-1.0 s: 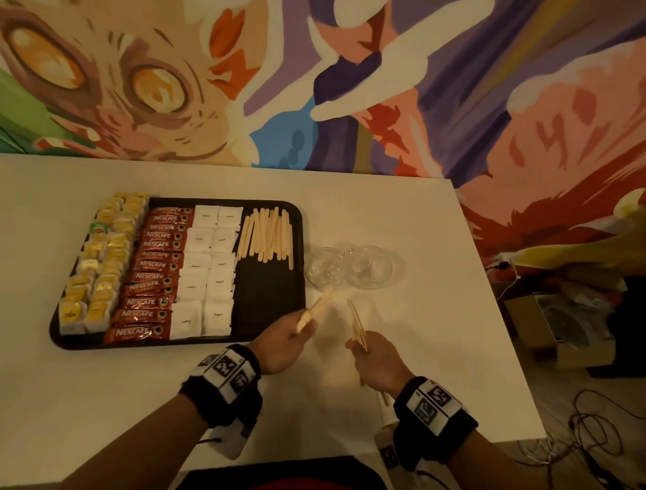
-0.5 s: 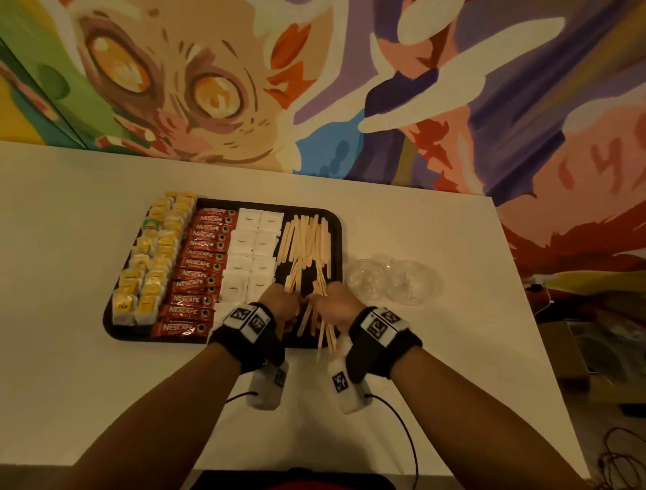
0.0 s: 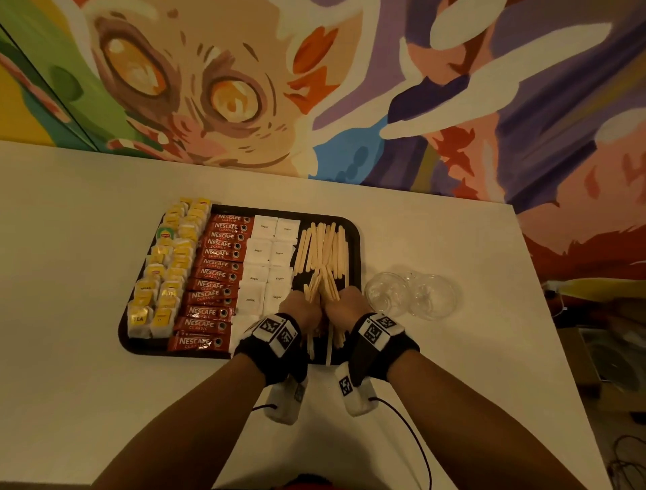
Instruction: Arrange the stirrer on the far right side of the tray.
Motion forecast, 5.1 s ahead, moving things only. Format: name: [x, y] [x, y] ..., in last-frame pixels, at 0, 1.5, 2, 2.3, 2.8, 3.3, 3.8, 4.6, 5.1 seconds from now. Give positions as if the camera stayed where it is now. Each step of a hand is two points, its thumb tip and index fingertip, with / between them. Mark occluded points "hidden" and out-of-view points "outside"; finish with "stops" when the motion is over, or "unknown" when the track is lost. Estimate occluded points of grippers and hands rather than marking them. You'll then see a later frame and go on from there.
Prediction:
small bunch of wooden stirrers: [311, 295] [313, 305] [312, 306] [312, 307] [313, 309] [307, 316] [292, 253] stops
bunch of wooden stirrers: [331, 300] [333, 305] [333, 304] [333, 305] [331, 307] [323, 319] [316, 252] stops
left hand: [316, 303]/[315, 312] [310, 334]/[315, 298] [300, 327]/[301, 302] [308, 336]/[310, 307] [299, 332]/[301, 304] [306, 316]/[306, 301] [311, 284]/[314, 255] [245, 287]/[249, 262] [129, 339]/[111, 322]
right hand: [322, 302]/[328, 309] [331, 335]/[333, 308] [321, 326]/[322, 305] [324, 334]/[321, 315] [324, 341]/[331, 306] [316, 294]/[320, 274] [314, 285]/[316, 266] [329, 300]/[323, 283] [351, 351]/[362, 342]

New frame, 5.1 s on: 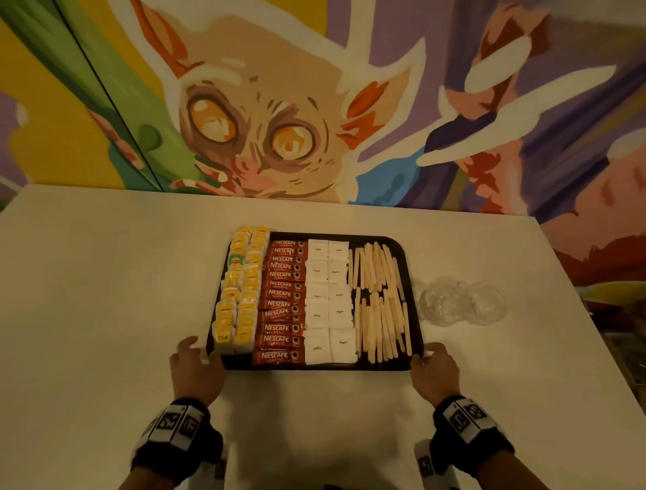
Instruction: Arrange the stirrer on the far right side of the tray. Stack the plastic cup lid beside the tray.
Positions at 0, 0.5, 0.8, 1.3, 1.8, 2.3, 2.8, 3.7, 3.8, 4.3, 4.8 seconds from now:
black tray of sachets and stirrers: [314, 300] [306, 291] [302, 273] [301, 252] stops
clear plastic cup lid: [443, 303] [443, 303] [443, 303] [443, 303] [443, 303] [443, 303] [439, 303] [417, 263] [414, 257] [410, 247] [409, 243]
clear plastic cup lid: [483, 303] [483, 303] [483, 303] [483, 303] [483, 303] [483, 303] [483, 303] [448, 236] [441, 227] [418, 210] [412, 208]
left hand: [217, 357]/[198, 342] [215, 338]/[200, 330] [214, 313]/[198, 310] [219, 288]/[203, 284] [219, 286]/[202, 281] [235, 270]/[233, 271] [453, 332]/[432, 281] [447, 276]/[408, 245] [444, 269]/[403, 240] [438, 254]/[395, 231] [430, 256]/[399, 229]
right hand: [415, 358]/[422, 350] [397, 357]/[404, 343] [375, 334]/[382, 333] [380, 306]/[382, 310] [385, 293]/[385, 304] [397, 329]/[397, 334] [475, 332]/[503, 307] [437, 254]/[453, 223] [430, 244]/[446, 215] [414, 229]/[418, 198] [415, 228]/[411, 195]

